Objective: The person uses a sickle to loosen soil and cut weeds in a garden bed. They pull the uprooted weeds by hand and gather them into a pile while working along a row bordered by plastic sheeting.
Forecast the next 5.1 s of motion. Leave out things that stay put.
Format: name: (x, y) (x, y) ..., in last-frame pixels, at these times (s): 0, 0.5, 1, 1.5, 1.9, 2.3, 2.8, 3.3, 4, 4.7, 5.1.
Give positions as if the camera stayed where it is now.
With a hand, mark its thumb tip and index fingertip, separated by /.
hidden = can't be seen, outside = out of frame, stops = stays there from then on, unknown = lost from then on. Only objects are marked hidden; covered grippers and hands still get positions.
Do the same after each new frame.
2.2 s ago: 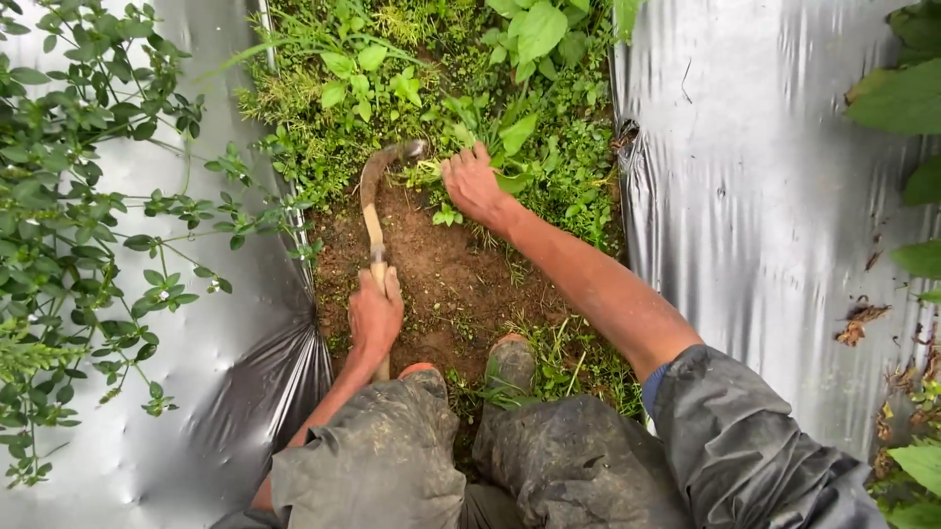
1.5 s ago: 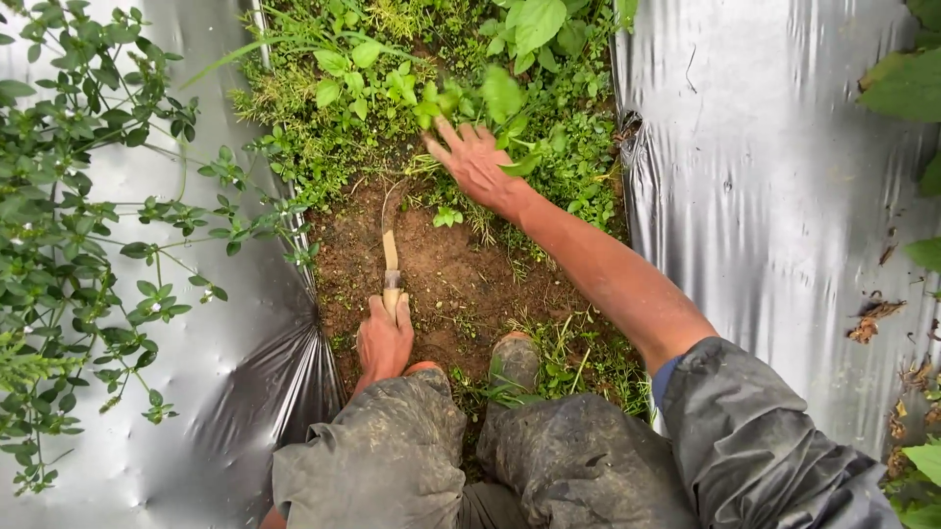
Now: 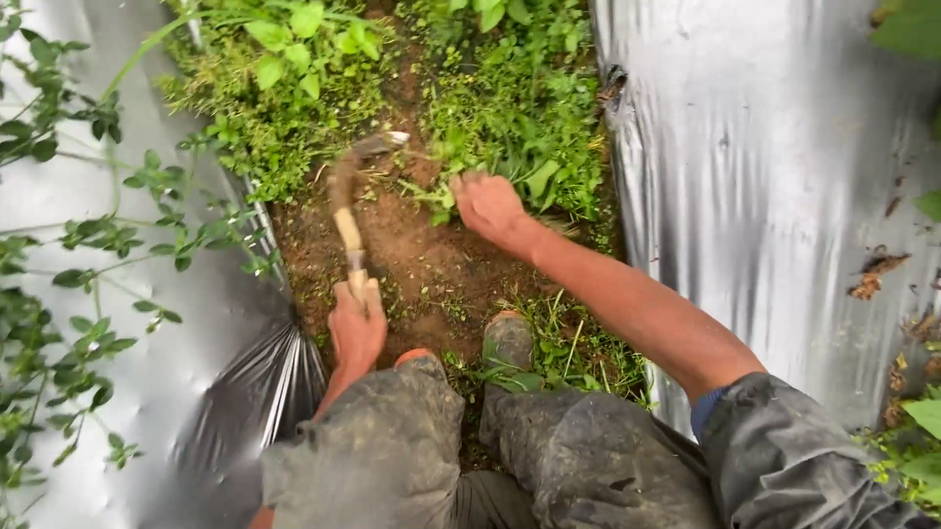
sickle with wooden handle: (350, 235) (335, 185) (374, 68) (399, 235) (423, 176) (389, 150) (380, 150) (403, 169) (403, 200) (414, 180) (387, 192)
bunch of leafy green weeds: (482, 184) (514, 265) (512, 274) (512, 277) (514, 280) stops
left hand: (372, 285)/(362, 285) (356, 245)/(346, 243) (340, 205)/(317, 189) (427, 280)/(417, 290) (435, 241)/(420, 239) (410, 211)/(407, 225) (413, 209)/(402, 227) (423, 222)/(416, 232) (413, 246)/(405, 259) (433, 236)/(424, 246) (424, 254)/(420, 265)
right hand: (456, 186)/(469, 197) (495, 296)/(494, 288) (480, 313)/(487, 283) (485, 309)/(481, 280) (483, 316)/(489, 286) (484, 314)/(493, 293) stops

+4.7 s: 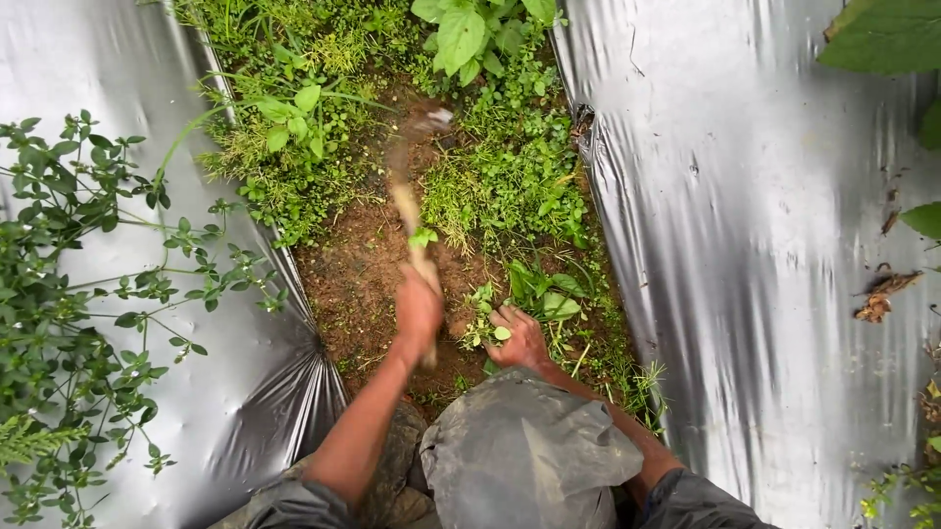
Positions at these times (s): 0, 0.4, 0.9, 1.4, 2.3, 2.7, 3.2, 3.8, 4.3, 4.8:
sickle with wooden handle: (410, 217) (387, 229) (425, 270) (421, 279) (431, 273) (406, 248) (422, 250) (397, 278) (378, 303) (374, 303)
bunch of leafy green weeds: (515, 306) (517, 306) (514, 306) (517, 306) (514, 303) (515, 309) (516, 309) (496, 296) (406, 157) (451, 158)
left hand: (428, 268)/(423, 276) (421, 284)/(420, 294) (439, 299)/(435, 311) (442, 327)/(430, 333) (448, 327)/(438, 330) (433, 296)/(426, 302) (444, 299)/(431, 307) (408, 330)/(386, 332) (422, 342)/(408, 346) (412, 341)/(408, 348)
right hand: (483, 339)/(496, 322) (482, 339)/(497, 321) (482, 340)/(494, 323) (489, 339)/(491, 319) (493, 341)/(493, 320) (491, 339)/(494, 320) (492, 339)/(495, 319) (481, 316)/(481, 300) (406, 194)/(395, 157) (451, 173)/(441, 154)

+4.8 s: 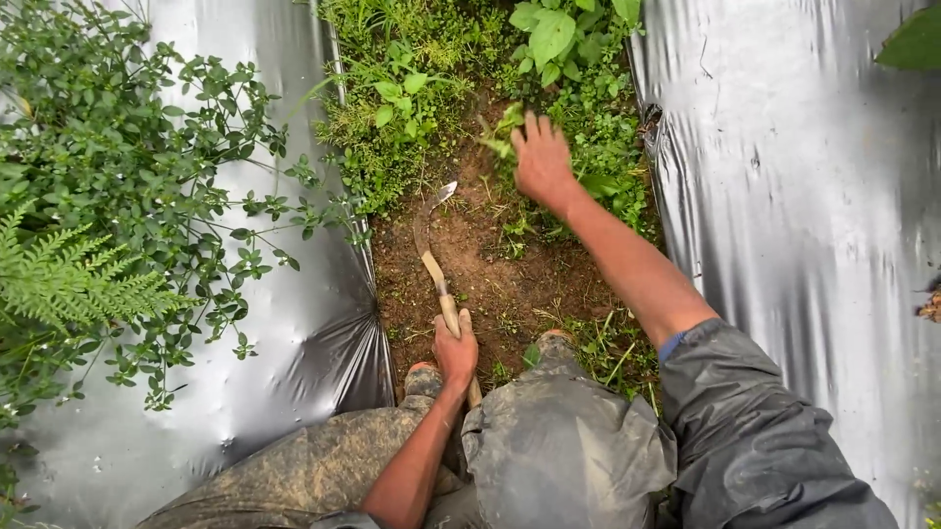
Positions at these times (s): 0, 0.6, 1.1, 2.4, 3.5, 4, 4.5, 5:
sickle with wooden handle: (437, 275) (452, 266) (481, 266) (501, 250) (515, 259) (517, 266) (522, 270) (522, 282)
bunch of leafy green weeds: (526, 150) (531, 243) (566, 295) stops
left hand: (466, 314)/(460, 323) (470, 304)/(464, 310) (493, 299)/(485, 310) (504, 286)/(493, 291) (513, 297)/(504, 301) (513, 308)/(502, 313) (514, 312)/(505, 317) (518, 319)/(506, 322)
right hand: (525, 163)/(518, 147) (535, 256)/(521, 239) (548, 327)/(561, 308) stops

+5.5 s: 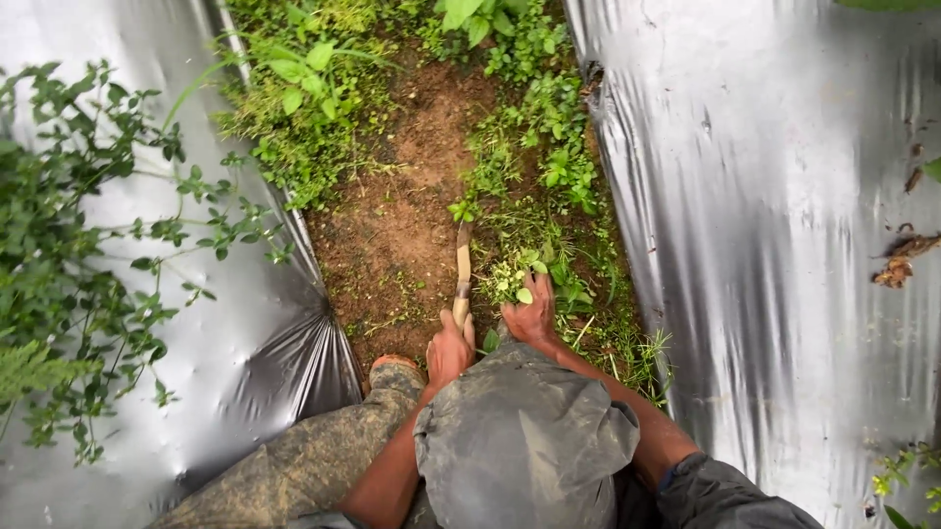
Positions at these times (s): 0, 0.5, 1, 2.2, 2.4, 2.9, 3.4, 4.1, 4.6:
sickle with wooden handle: (463, 272) (411, 275) (414, 264) (471, 296) (454, 271) (444, 236) (426, 224) (481, 272) (447, 248)
bunch of leafy green weeds: (525, 276) (473, 176) (497, 221) (535, 283) stops
left hand: (470, 320)/(454, 323) (441, 316)/(426, 322) (434, 301)/(431, 310) (477, 314)/(469, 324) (472, 303)/(464, 313) (457, 274)/(453, 283) (447, 262)/(444, 275) (478, 310)/(466, 317) (455, 290)/(447, 297)
right hand: (508, 308)/(519, 275) (471, 206)/(470, 172) (488, 248)/(500, 228) (512, 304)/(534, 280) (511, 303)/(535, 280) (513, 304)/(533, 280) (511, 306)/(533, 280) (509, 306)/(531, 281) (512, 301)/(536, 274)

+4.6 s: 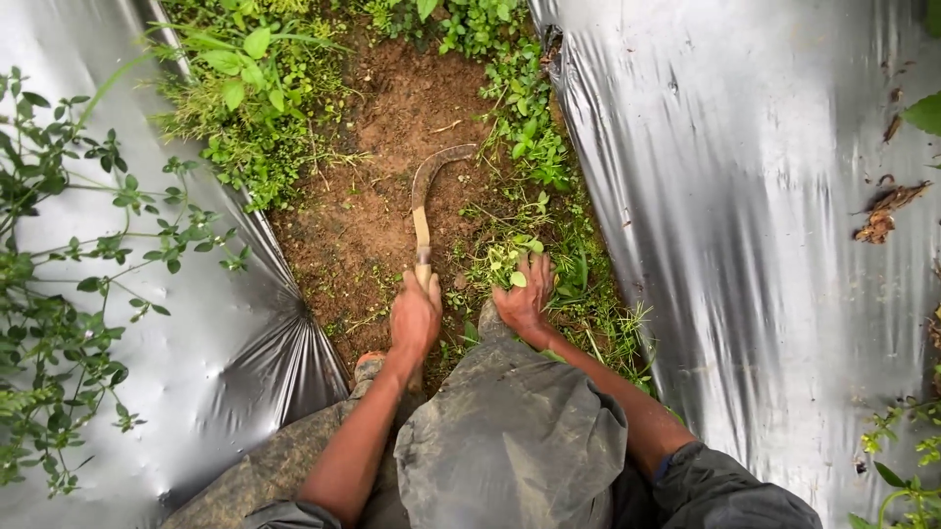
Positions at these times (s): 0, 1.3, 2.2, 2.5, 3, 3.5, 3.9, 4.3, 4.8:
sickle with wooden handle: (422, 238) (365, 230) (367, 232) (367, 233) (365, 232) (368, 231) (370, 235) (371, 234) (371, 209)
left hand: (433, 280)/(427, 288) (395, 271)/(382, 282) (398, 272)/(383, 283) (399, 272)/(383, 283) (396, 270)/(379, 279) (402, 272)/(388, 281) (403, 272)/(386, 282) (402, 271)/(387, 282) (398, 258)/(400, 260)
right hand: (495, 286)/(518, 256) (502, 192)/(512, 195) (514, 244)/(512, 243) (554, 185)/(534, 165) (517, 262)/(508, 258) (512, 206)/(510, 207) (529, 170)/(521, 149) (503, 242)/(500, 242) (552, 158)/(580, 102)

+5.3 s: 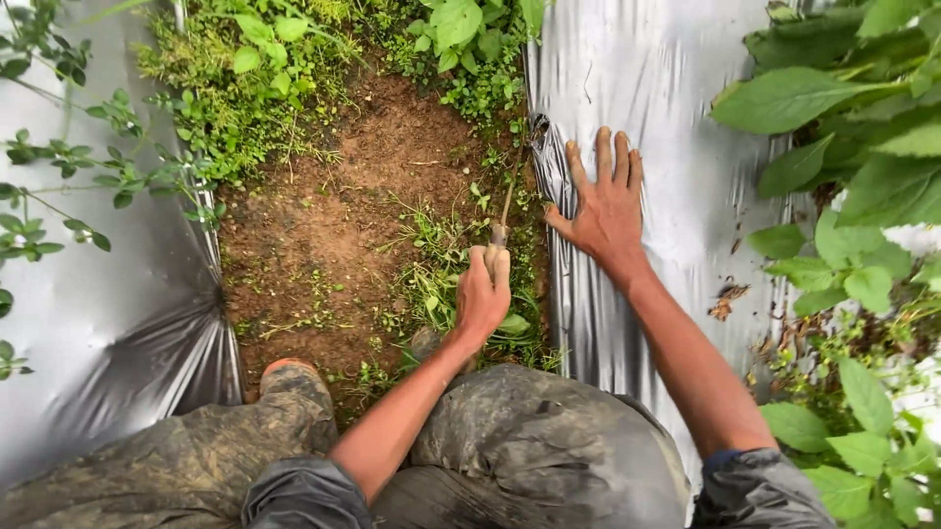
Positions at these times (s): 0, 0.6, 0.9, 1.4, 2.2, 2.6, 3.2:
sickle with wooden handle: (498, 232) (506, 234) (508, 227) (485, 250) (505, 246) (506, 243) (500, 227)
left hand: (503, 257)/(499, 262) (517, 258)/(508, 274) (514, 257)/(506, 269) (500, 266)/(498, 277) (512, 270)/(513, 283) (512, 268)/(515, 280) (504, 255)/(505, 267)
right hand: (547, 205)/(568, 144) (541, 182)/(565, 137) stops

